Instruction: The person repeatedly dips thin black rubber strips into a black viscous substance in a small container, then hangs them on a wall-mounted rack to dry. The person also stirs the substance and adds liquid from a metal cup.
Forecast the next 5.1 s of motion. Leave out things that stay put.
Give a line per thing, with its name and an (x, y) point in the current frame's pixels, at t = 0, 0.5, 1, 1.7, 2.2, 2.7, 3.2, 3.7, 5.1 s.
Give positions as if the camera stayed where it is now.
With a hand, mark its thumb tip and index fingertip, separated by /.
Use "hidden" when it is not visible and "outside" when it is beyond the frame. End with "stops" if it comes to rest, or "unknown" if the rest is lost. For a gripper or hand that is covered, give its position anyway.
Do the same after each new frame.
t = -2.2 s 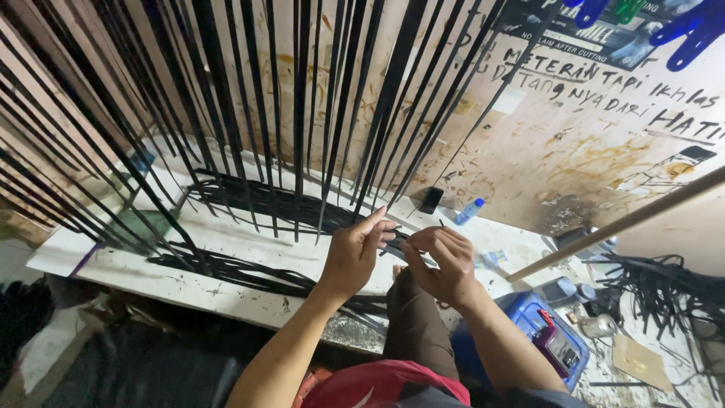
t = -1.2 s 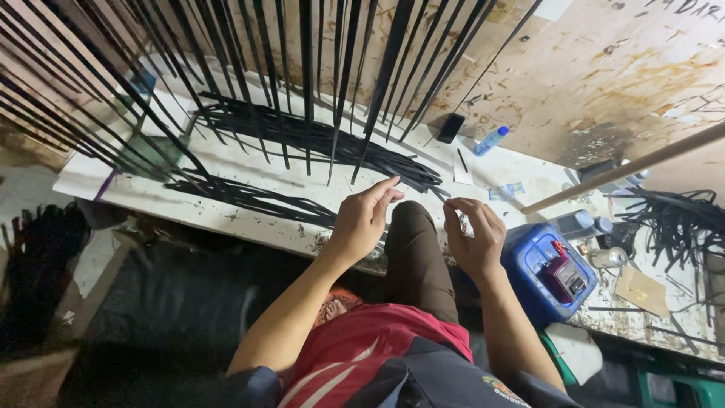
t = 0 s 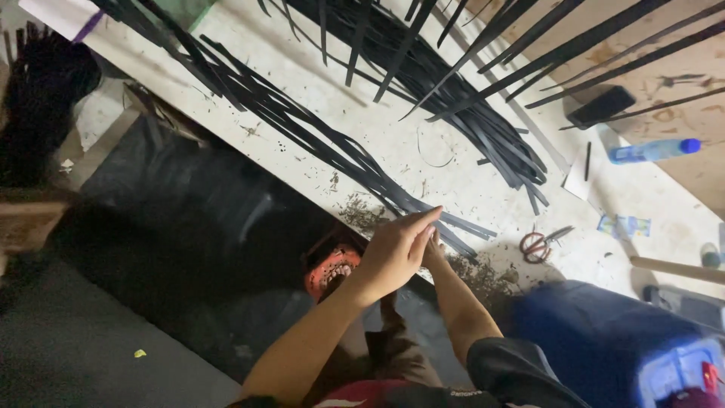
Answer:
thin black rubber strip: hidden hidden (442, 268) (498, 341) (507, 352) (533, 350) (585, 368) (572, 350) outside
left hand: (429, 228)/(447, 207) (441, 255)/(448, 239) (459, 293)/(461, 274) (480, 339)/(488, 336) (478, 339)/(495, 342) (518, 348)/(534, 344) (557, 370)/(568, 362) outside/(599, 401) outside
right hand: (410, 246)/(410, 228) (403, 239)/(403, 229) (435, 273)/(436, 270) (507, 344)/(513, 340) (522, 359)/(530, 357) (534, 355)/(548, 351) (567, 389)/(576, 378) (575, 402)/outside outside

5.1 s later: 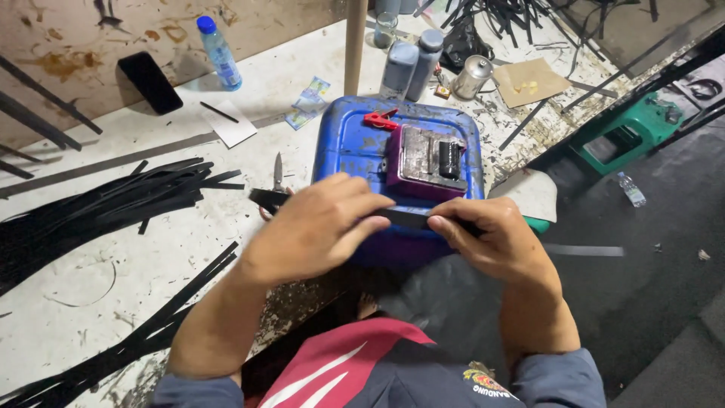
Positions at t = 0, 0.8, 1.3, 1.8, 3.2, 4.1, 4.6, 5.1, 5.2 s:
thin black rubber strip: (408, 218) (451, 155) (455, 161) (448, 152) (448, 155) (458, 159) stops
left hand: (386, 220)/(390, 209) (384, 155)/(397, 141) (435, 169)/(448, 160) (429, 151)/(433, 148) (426, 157)/(437, 152) (442, 158)/(447, 162) stops
right hand: (435, 220)/(428, 223) (512, 167)/(517, 162) (460, 169)/(464, 156) (473, 148)/(461, 148) (465, 156)/(463, 156) (474, 160)/(474, 162) (466, 156)/(464, 158) (481, 159)/(479, 162) (469, 154)/(466, 158)

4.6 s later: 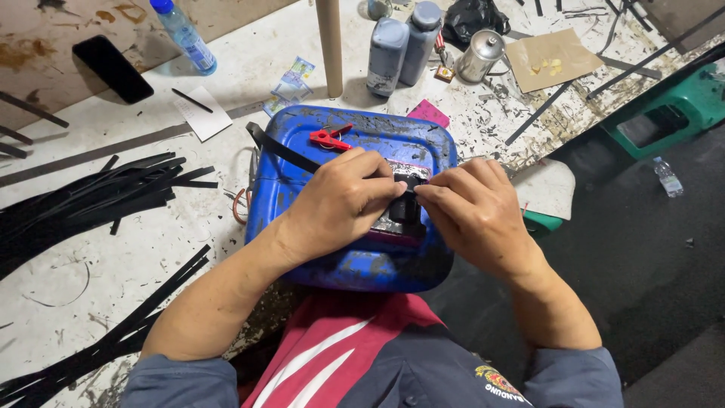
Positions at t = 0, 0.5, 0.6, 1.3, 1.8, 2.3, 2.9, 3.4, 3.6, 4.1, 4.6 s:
thin black rubber strip: (410, 190) (417, 193) (411, 190) (412, 190) (410, 189) (413, 190) (411, 191) (413, 191) (425, 199) (425, 198) (415, 196)
right hand: (421, 192)/(419, 193) (440, 195)/(437, 199) (424, 191)/(422, 193) (433, 190)/(425, 193) (428, 187)/(420, 187) (429, 192)/(424, 192) (422, 190)/(419, 193) (426, 191)/(423, 194) (455, 208)/(455, 211) (453, 207)/(453, 209) (434, 198)/(431, 202)

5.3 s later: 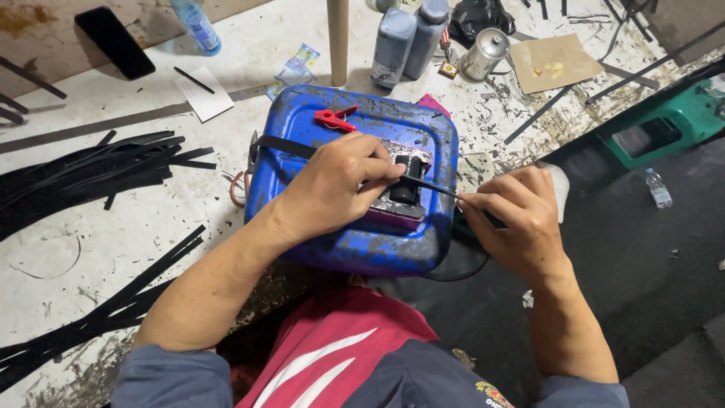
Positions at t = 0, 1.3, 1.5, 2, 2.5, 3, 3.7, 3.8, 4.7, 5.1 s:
thin black rubber strip: (431, 186) (413, 181) (431, 190) (429, 191) (423, 188) (420, 186) (432, 187) (429, 186) (426, 180) (415, 173)
right hand: (464, 199)/(465, 201) (426, 182)/(424, 184) (462, 199)/(464, 201) (453, 197)/(459, 199) (440, 192)/(443, 194) (432, 187)/(438, 193) (453, 195)/(460, 201) (450, 195)/(455, 199) (444, 184)/(448, 188) (427, 173)/(427, 176)

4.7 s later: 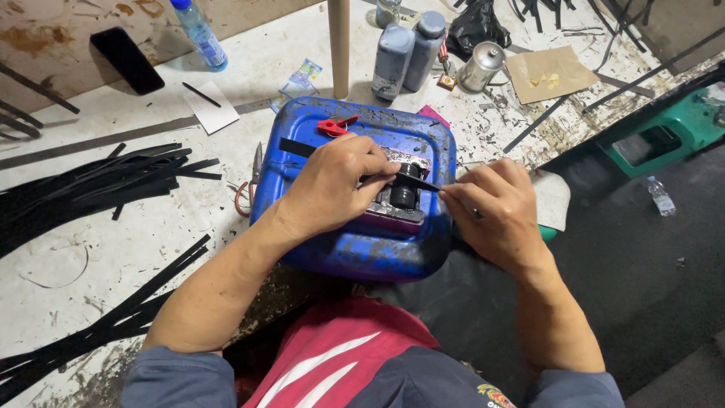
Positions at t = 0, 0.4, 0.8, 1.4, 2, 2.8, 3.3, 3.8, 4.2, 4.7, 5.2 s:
thin black rubber strip: (424, 185) (413, 178) (416, 177) (412, 174) (446, 188) (470, 192) (480, 237) (355, 323) (287, 382) outside outside
left hand: (390, 176)/(393, 175) (389, 176)/(393, 176) (382, 172)/(391, 173) (382, 170)/(391, 173) (419, 172)/(423, 175) (439, 176)/(456, 158) (404, 213)/(386, 226) (315, 306)/(320, 322) (231, 383)/(248, 388) outside outside
right hand: (441, 189)/(445, 192) (424, 178)/(424, 180) (430, 180)/(429, 180) (427, 175)/(427, 180) (465, 190)/(467, 195) (492, 196)/(492, 202) (489, 235)/(495, 243) (376, 329)/(376, 339) (307, 387)/(315, 384) outside outside

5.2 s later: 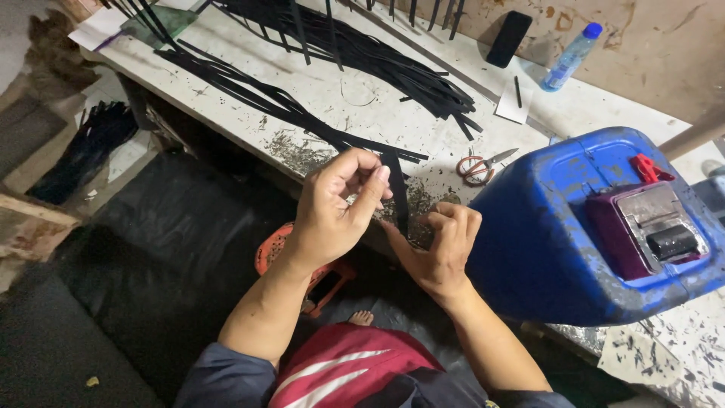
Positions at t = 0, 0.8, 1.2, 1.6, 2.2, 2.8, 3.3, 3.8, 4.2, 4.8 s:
thin black rubber strip: (401, 210) (342, 227) (291, 230) (252, 206) (217, 146) (218, 97) (221, 51) outside outside hidden
left hand: (383, 171)/(387, 182) (266, 204)/(267, 217) (137, 227)/(134, 256) (57, 242)/(55, 260) (88, 220)/(91, 233) (115, 183)/(120, 185) (102, 120)/(108, 126) (76, 11)/(85, 28) outside unknown
right hand: (390, 223)/(424, 226) (368, 244)/(380, 243) (356, 239)/(363, 239) (354, 194)/(356, 196) (292, 115)/(298, 124) (283, 61)/(278, 76) (297, 29)/(292, 38) outside outside outside

